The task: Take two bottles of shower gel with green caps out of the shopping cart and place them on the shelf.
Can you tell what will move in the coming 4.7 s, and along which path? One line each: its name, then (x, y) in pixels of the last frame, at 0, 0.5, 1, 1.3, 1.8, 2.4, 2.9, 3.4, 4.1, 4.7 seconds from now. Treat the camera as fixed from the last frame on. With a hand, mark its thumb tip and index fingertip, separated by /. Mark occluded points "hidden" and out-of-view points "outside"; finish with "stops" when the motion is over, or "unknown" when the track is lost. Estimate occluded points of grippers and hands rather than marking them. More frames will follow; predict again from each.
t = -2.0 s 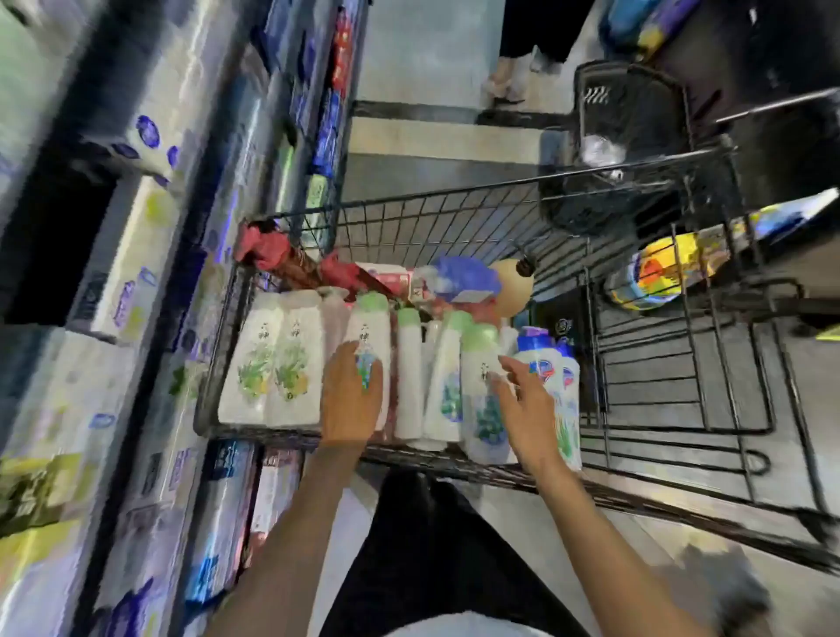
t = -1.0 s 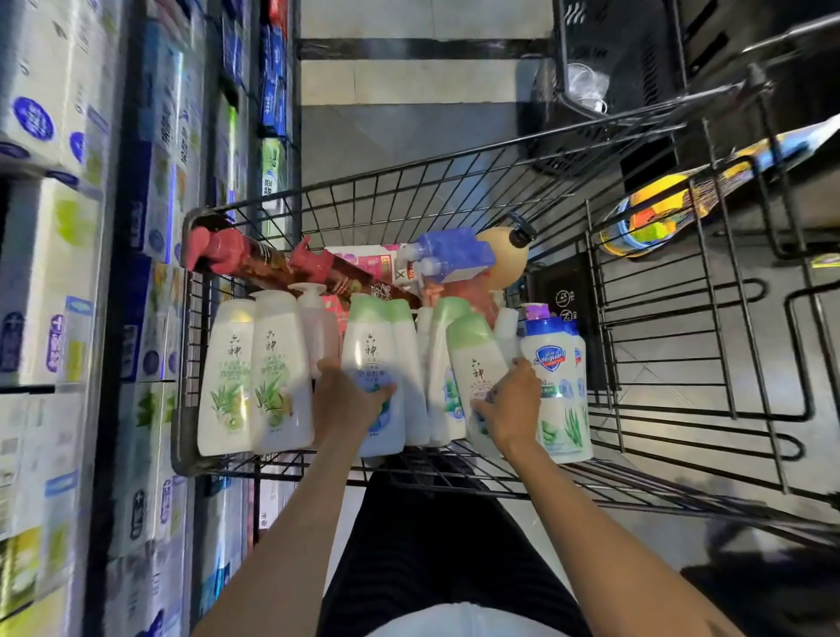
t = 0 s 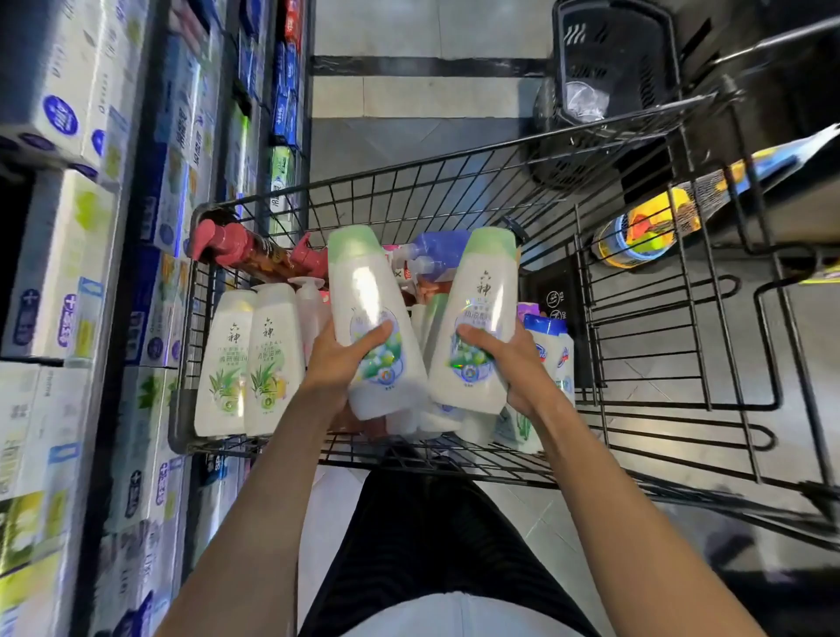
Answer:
white shower gel bottle with green cap: (373, 322) (292, 336) outside outside outside outside outside outside outside outside
white shower gel bottle with green cap: (476, 322) (423, 295) (234, 492) outside outside outside outside outside outside outside
left hand: (390, 328)/(375, 313) (312, 336)/(293, 310) outside outside outside outside outside outside outside outside
right hand: (456, 337)/(469, 314) (413, 326)/(411, 282) (254, 556)/(220, 490) outside outside outside outside outside outside outside

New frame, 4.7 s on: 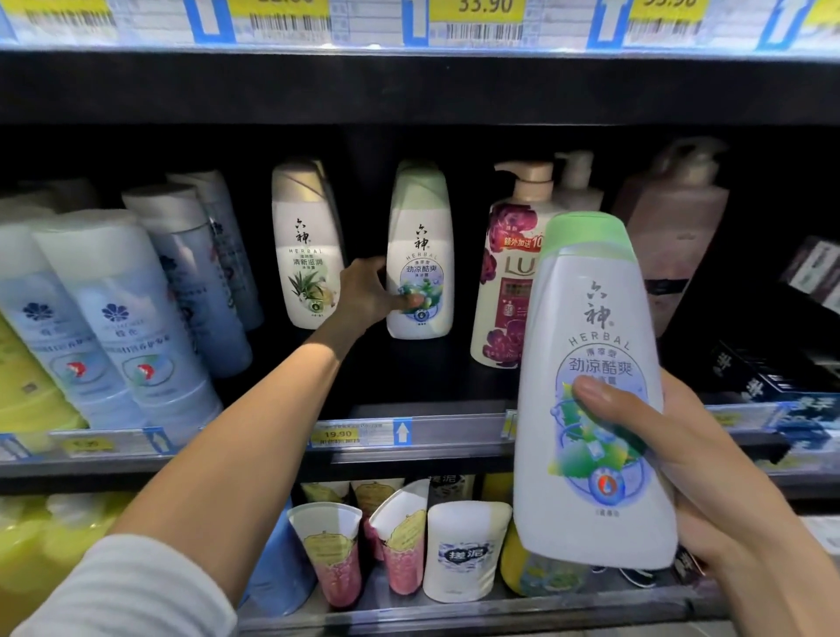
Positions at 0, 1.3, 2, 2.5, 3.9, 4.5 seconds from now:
white shower gel bottle with green cap: (420, 255) (386, 259) (386, 259) (386, 259) hidden hidden
white shower gel bottle with green cap: (592, 391) (494, 284) (429, 293) (428, 287) (422, 265) (423, 257)
left hand: (424, 299)/(402, 270) (395, 454)/(417, 412) (398, 458)/(418, 412) (398, 456)/(419, 412) (395, 454)/(419, 409) (366, 378)/(370, 336)
right hand: (583, 402)/(553, 364) (468, 306)/(473, 290) (411, 329)/(437, 289) (423, 337)/(450, 305) (427, 310)/(455, 288) (448, 320)/(450, 295)

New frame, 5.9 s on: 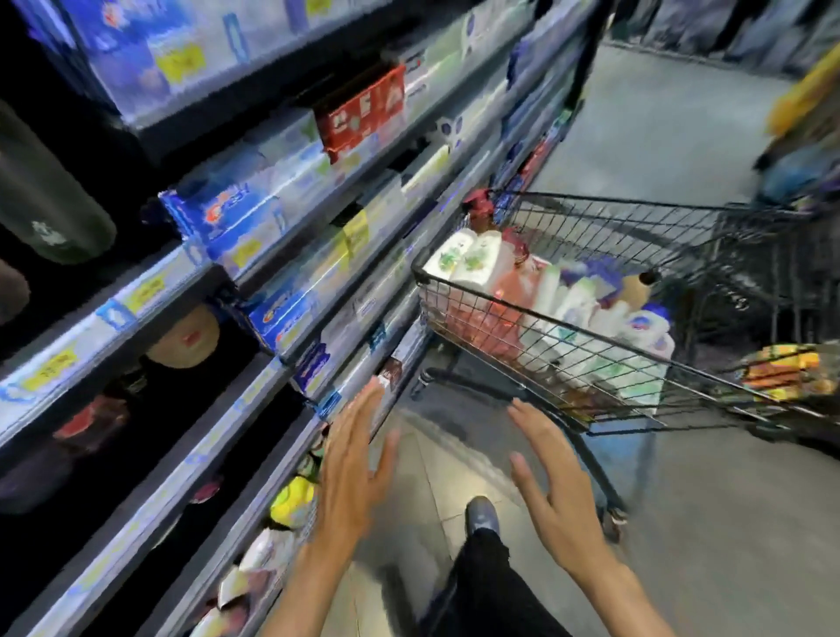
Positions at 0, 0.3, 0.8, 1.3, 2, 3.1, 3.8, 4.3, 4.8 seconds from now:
white shower gel bottle with green cap: (541, 305) (541, 305) (541, 305) (541, 305) (536, 310) (540, 310) (553, 255) (517, 222) (435, 245)
white shower gel bottle with green cap: (570, 319) (570, 319) (570, 319) (571, 316) (561, 327) (627, 314) (624, 272) (590, 226) (501, 222)
left hand: (397, 425)/(381, 382) (486, 290)/(475, 263) (542, 241)/(534, 230) (544, 292)/(531, 296) (530, 300)/(524, 315) (562, 312)/(539, 315) (565, 244)/(564, 256) (532, 211)/(519, 215) (455, 233)/(430, 233)
right hand: (511, 452)/(506, 408) (572, 349)/(572, 317) (612, 258)/(617, 247) (572, 305)/(588, 316) (550, 308)/(573, 329) (631, 292)/(620, 301) (624, 259)/(617, 264) (586, 217)/(583, 218) (503, 223)/(492, 216)

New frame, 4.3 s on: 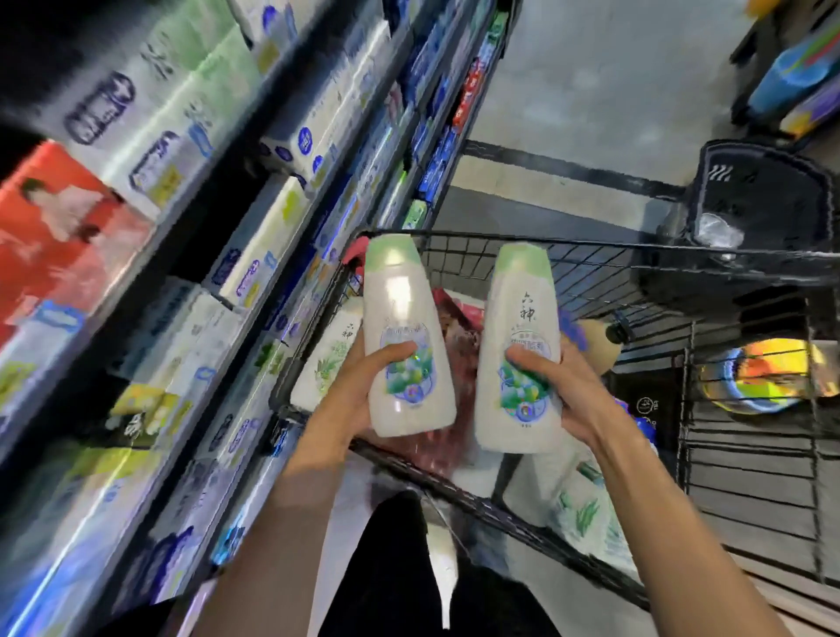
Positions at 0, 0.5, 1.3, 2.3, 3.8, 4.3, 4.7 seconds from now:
white shower gel bottle with green cap: (406, 336) outside hidden outside outside outside outside
white shower gel bottle with green cap: (518, 348) (321, 501) outside outside outside outside outside
left hand: (414, 352)/(407, 325) outside/(166, 571) outside outside outside outside outside
right hand: (507, 358)/(506, 333) (306, 548)/(302, 487) outside outside outside outside outside

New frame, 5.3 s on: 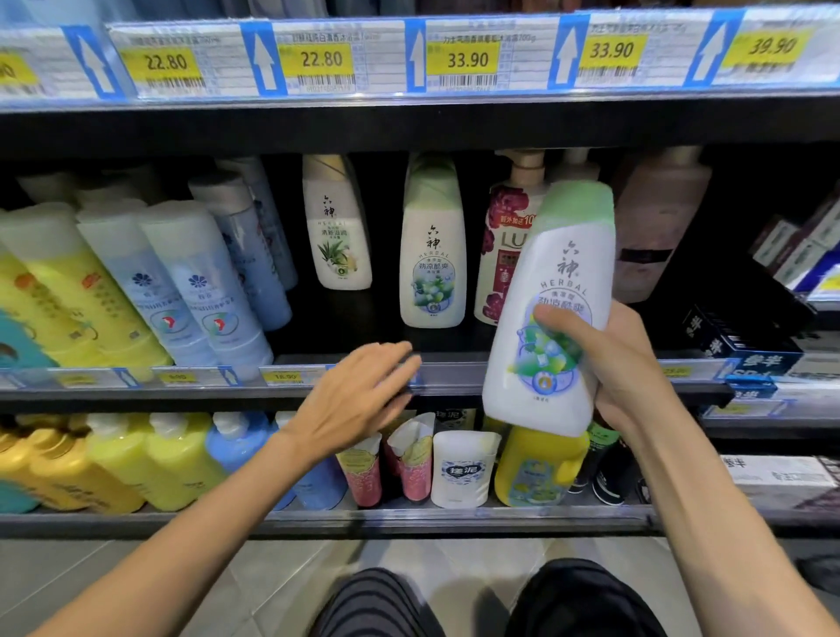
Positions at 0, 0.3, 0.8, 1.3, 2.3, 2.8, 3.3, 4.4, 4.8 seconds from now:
white shower gel bottle with green cap: (554, 309) (509, 267) (456, 261) (450, 274) (436, 265) (437, 265) (436, 265) (457, 250) (457, 250)
left hand: (409, 385)/(412, 351) (388, 395)/(413, 364) (399, 392)/(409, 363) (400, 392)/(410, 362) (397, 393)/(410, 364) (397, 394)/(410, 364) (396, 394)/(408, 363) (479, 315)/(460, 284) unknown
right hand: (536, 313)/(537, 293) (488, 270)/(508, 258) (443, 297)/(454, 278) (442, 332)/(472, 328) (436, 321)/(460, 284) (439, 323)/(459, 290) (438, 321)/(458, 291) (754, 371)/(709, 335) unknown

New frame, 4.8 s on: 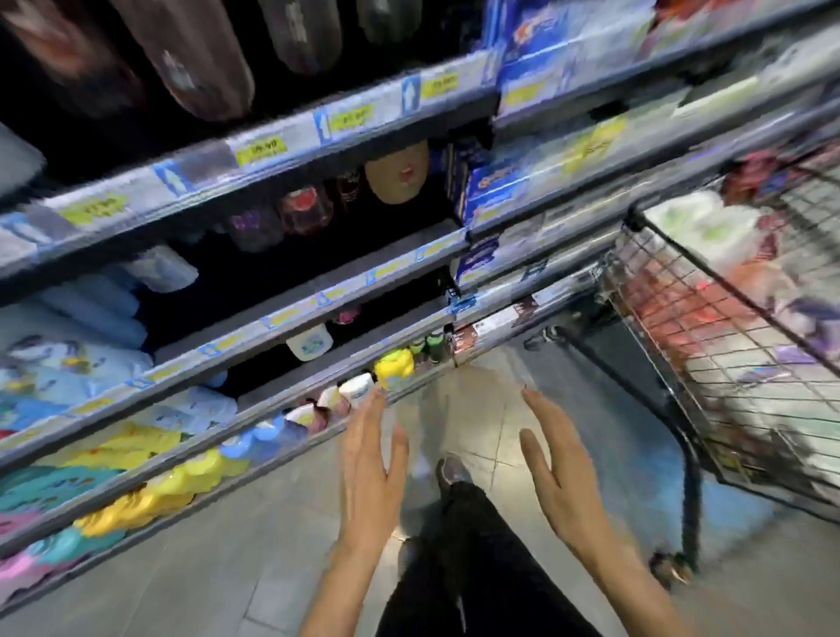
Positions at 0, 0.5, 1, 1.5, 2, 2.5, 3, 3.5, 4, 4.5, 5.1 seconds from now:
white shower gel bottle with aloe label: (682, 213) (682, 213) (682, 213) (682, 213) (682, 213) (689, 216) (679, 230) (673, 237) (675, 235) (716, 213) (716, 195)
white shower gel bottle with aloe label: (719, 236) (719, 236) (719, 236) (719, 236) (723, 227) (741, 244) (780, 241) (782, 244) (791, 235) (824, 219) (834, 201)
left hand: (398, 423)/(383, 388) (690, 367)/(682, 321) outside (778, 182)/(774, 172) (722, 170)/(712, 172) (706, 200)/(706, 192) (694, 220)/(696, 198) (693, 238)/(677, 210) (693, 237)/(684, 209) (749, 196)/(732, 193) (752, 188)/(737, 178)
right hand: (521, 430)/(518, 392) (765, 427)/(780, 379) outside outside (706, 214)/(737, 241) (724, 232)/(745, 246) (762, 227)/(786, 238) (762, 229)/(783, 240) (778, 217)/(783, 232) (819, 204)/(801, 220) outside/(805, 197)

